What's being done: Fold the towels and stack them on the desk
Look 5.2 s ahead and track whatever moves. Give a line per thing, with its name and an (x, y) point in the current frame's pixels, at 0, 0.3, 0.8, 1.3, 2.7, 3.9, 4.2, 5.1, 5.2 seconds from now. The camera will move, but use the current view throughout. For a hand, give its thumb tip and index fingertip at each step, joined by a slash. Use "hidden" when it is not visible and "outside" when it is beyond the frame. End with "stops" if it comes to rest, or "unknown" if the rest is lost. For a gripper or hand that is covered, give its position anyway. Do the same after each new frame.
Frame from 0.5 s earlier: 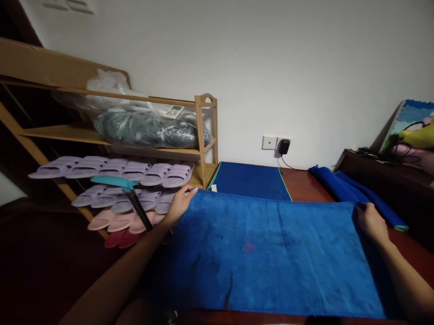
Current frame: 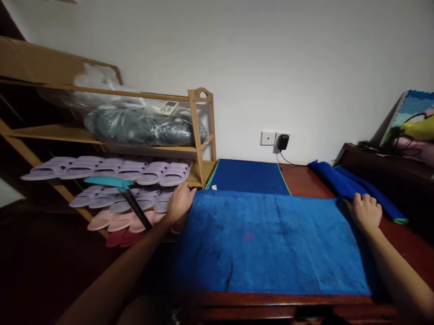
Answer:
light blue stained towel: (271, 239) (278, 239) (278, 239) (278, 239) (293, 248) (334, 249) (317, 194) (280, 182) (282, 183)
left hand: (200, 191)/(197, 191) (212, 251)/(219, 222) (200, 272)/(211, 242) (269, 190)/(268, 191) (290, 189)/(288, 187) (264, 156)/(261, 154) unknown
right hand: (346, 199)/(354, 198) (332, 217)/(333, 205) (363, 248)/(358, 229) outside/(314, 296) outside outside outside (385, 136)/(374, 137) (399, 134)/(386, 133)

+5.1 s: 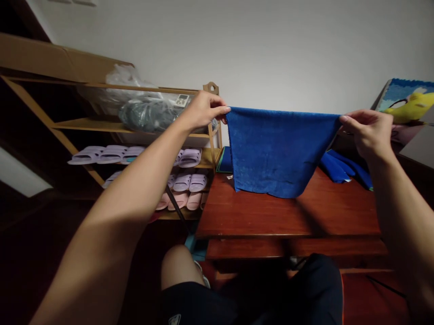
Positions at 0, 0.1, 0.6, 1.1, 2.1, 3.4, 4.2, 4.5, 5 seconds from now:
light blue stained towel: (275, 149) (276, 148) (285, 163) (268, 218) (258, 207) (255, 199) (255, 202) (255, 206) (256, 211)
left hand: (229, 112)/(229, 112) (226, 111)/(226, 111) (214, 105)/(210, 118) (191, 137)/(186, 145) (231, 164)/(227, 170) (233, 161)/(231, 158) (245, 175)/(241, 168) unknown

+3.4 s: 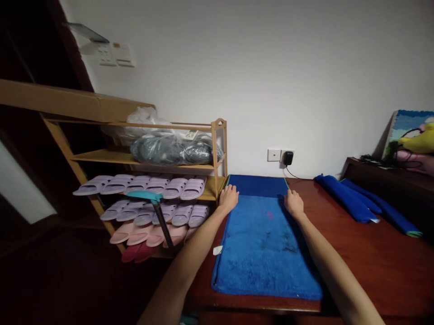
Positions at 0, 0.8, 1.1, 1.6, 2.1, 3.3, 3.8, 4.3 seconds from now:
light blue stained towel: (264, 240) (264, 246) (265, 250) (266, 258) (268, 262) (271, 261) (276, 261) (278, 237)
left hand: (240, 192)/(238, 189) (253, 210)/(248, 200) unknown

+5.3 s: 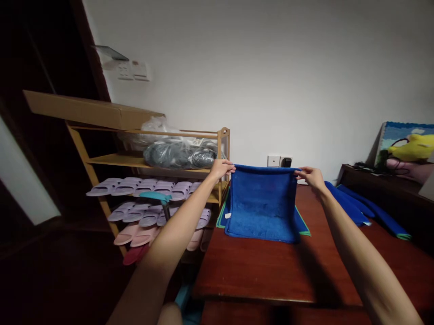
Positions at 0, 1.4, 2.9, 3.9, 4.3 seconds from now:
light blue stained towel: (262, 206) (261, 213) (260, 201) (260, 197) (260, 197)
left hand: (236, 166)/(233, 165) (247, 192)/(245, 185) (260, 222)/(260, 210) (258, 213)/(258, 204) (258, 213)/(258, 203)
right hand: (293, 171)/(296, 170) (274, 199)/(278, 191) (265, 217)/(267, 208) (343, 214)/(352, 209) (347, 216)/(350, 214)

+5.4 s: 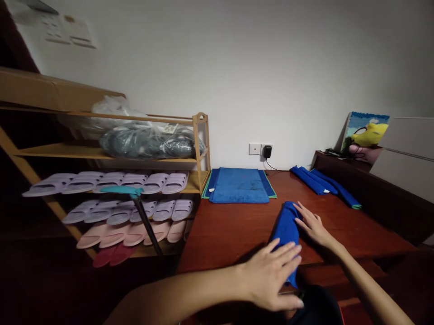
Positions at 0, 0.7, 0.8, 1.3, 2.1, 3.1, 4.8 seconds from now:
royal blue towel with white tag: (288, 233) (265, 236) (262, 235) (261, 239) (258, 238) (256, 244) (228, 238)
left hand: (299, 300)/(300, 256) (233, 265)/(253, 259) (224, 263)/(245, 254) (223, 257)/(231, 250) (218, 232)/(227, 231) (233, 263)/(241, 243) (204, 273)/(203, 281)
right hand: (297, 219)/(293, 206) (302, 243)/(296, 224) (301, 246)/(295, 230) (300, 244)/(300, 241) (301, 220)/(302, 223) (269, 201)/(269, 204) (209, 214)/(220, 211)

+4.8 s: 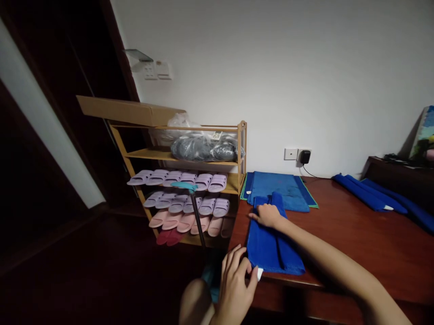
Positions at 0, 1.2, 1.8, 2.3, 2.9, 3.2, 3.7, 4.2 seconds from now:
royal blue towel with white tag: (273, 238) (276, 229) (295, 232) (308, 235) (313, 236) (318, 240) (321, 241) (330, 242)
left hand: (251, 267)/(251, 274) (258, 266)/(264, 255) (256, 267)/(262, 257) (254, 267)/(260, 261) (272, 250)/(274, 228) (266, 252)/(270, 230) (253, 202)/(253, 202) (256, 198)/(255, 197)
right hand: (251, 213)/(259, 211) (262, 247)/(262, 250) (363, 243)/(373, 254) (409, 259)/(420, 268) (346, 225)/(343, 216) (360, 231)/(358, 220) (374, 225)/(373, 219) (381, 230)/(379, 221)

